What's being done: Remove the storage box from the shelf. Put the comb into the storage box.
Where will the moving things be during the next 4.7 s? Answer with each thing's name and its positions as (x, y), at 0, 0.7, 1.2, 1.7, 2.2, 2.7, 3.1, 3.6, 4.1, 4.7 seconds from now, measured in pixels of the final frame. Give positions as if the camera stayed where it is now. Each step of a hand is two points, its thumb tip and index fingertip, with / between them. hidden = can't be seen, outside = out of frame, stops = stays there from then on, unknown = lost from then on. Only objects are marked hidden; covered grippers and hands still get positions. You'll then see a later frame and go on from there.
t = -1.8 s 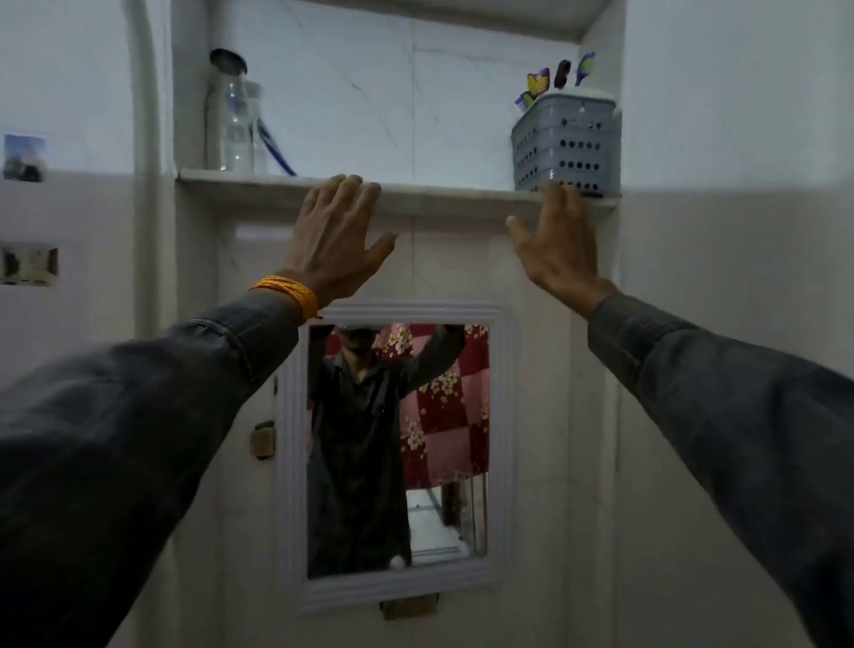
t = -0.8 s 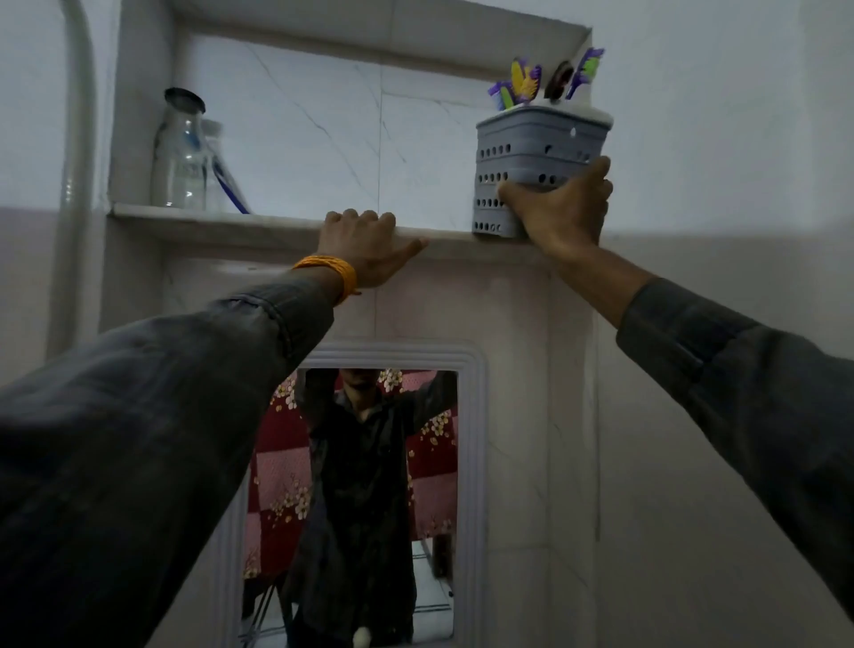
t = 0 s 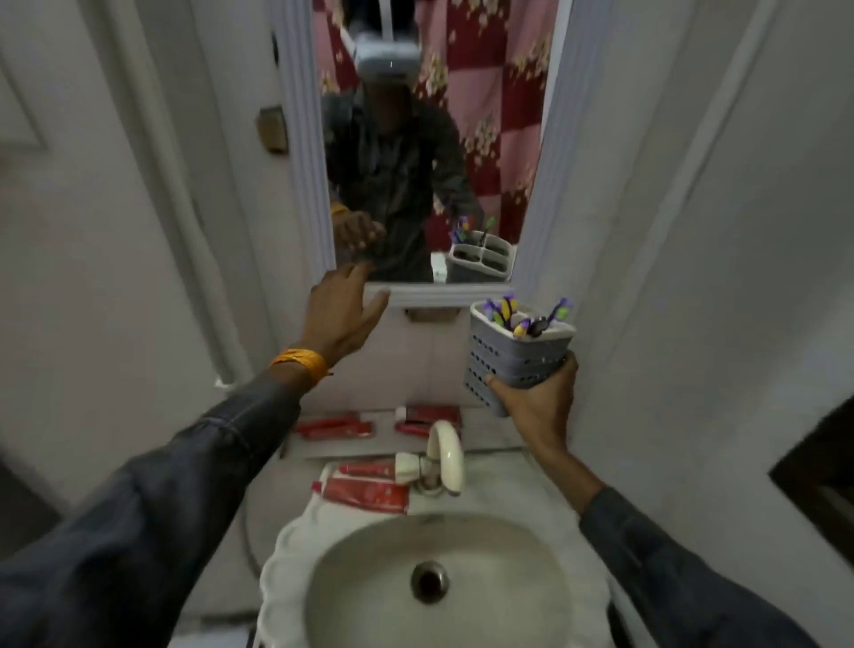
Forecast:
gray perforated storage box with toothbrushes: (516, 358) (504, 454) stops
wide red toothpaste tube: (363, 494) (375, 489) (341, 478) (495, 364) (509, 411) (507, 420) stops
small red toothpaste tube: (367, 469) (367, 469) (367, 469) (367, 469) (375, 465) (382, 461) (380, 412) (508, 396) hidden hidden
left hand: (386, 290)/(371, 266) (357, 501)/(360, 475) (346, 491)/(341, 475) (488, 371)/(483, 368) (495, 409)/(493, 409) (373, 477)/(376, 462) (381, 439)/(378, 414) (516, 409)/(511, 396) (429, 395)/(428, 385) (431, 410)/(430, 400)
right hand: (485, 382)/(550, 352) (473, 497)/(526, 452) (476, 493)/(533, 464) (473, 499)/(521, 457) (470, 488)/(522, 451) (476, 501)/(523, 457) (471, 485)/(526, 456) (476, 497)/(522, 453) stops

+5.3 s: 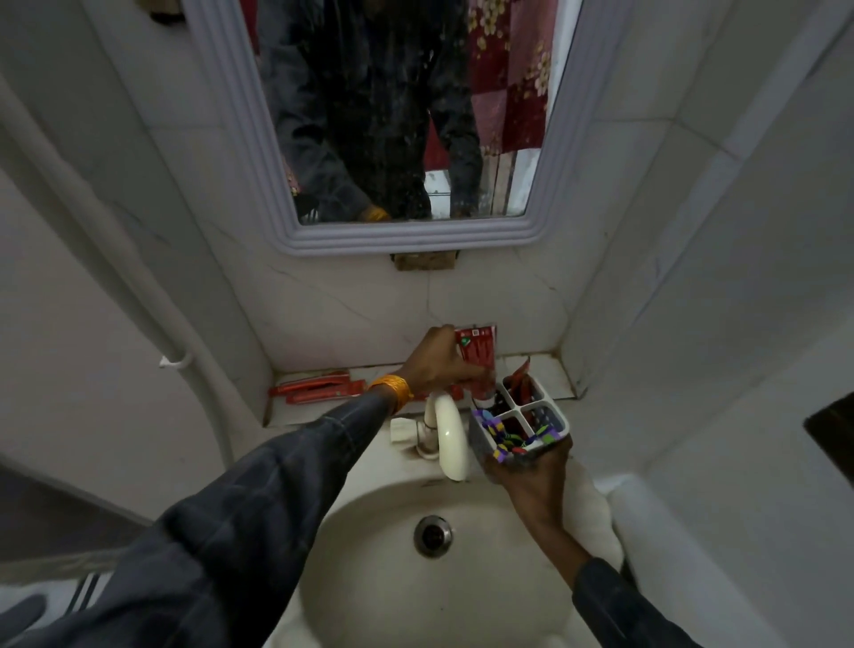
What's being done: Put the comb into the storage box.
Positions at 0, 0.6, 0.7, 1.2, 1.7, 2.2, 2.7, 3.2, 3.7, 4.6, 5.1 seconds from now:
red toothpaste tube with white cap: (479, 361) (488, 387) (489, 388) (486, 383) (498, 387) (492, 395) (495, 396) (484, 397) (480, 396) (493, 407) (485, 402)
small red toothpaste tube: (422, 392) (422, 392) (422, 392) (434, 384) (443, 351) (493, 382) (495, 393) hidden hidden hidden hidden
slim red toothpaste tube: (326, 391) (326, 391) (326, 391) (326, 391) (326, 391) (326, 391) (326, 391) (326, 391) (344, 378) hidden hidden
left hand: (489, 373)/(481, 356) (412, 382)/(408, 379) (386, 402)/(385, 388) (430, 392)/(426, 366) (448, 362)/(443, 347) (486, 386)/(490, 370) (481, 376)/(480, 375) (388, 368)/(384, 360) (370, 391)/(357, 380) (475, 355)/(467, 356) (311, 398)/(309, 381)

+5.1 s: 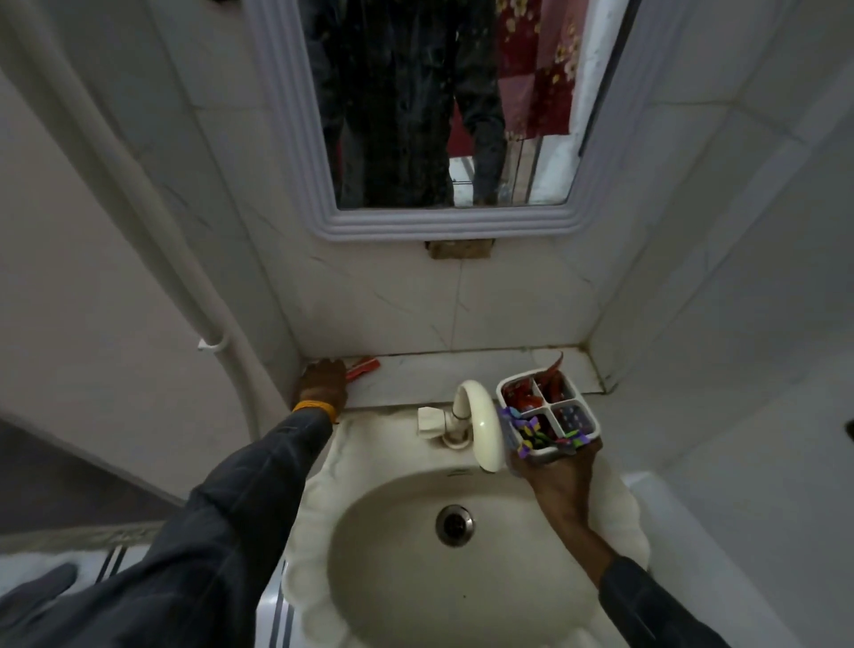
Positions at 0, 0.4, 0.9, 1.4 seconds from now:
gray perforated storage box with toothbrushes: (547, 415) (548, 416) (556, 432) (570, 385)
wide red toothpaste tube: (552, 381) (553, 379) (563, 363) (573, 348)
red toothpaste tube with white cap: (522, 394) (522, 394) (532, 378) (542, 362)
thin red-orange tube: (350, 373) (441, 315) (599, 403) (606, 385)
left hand: (339, 385)/(336, 368) (451, 333)/(440, 326) (584, 409)/(585, 395) (543, 319)/(539, 311)
right hand: (509, 465)/(556, 420) (508, 455)/(563, 403) (511, 450)/(562, 418) (531, 417)/(592, 387)

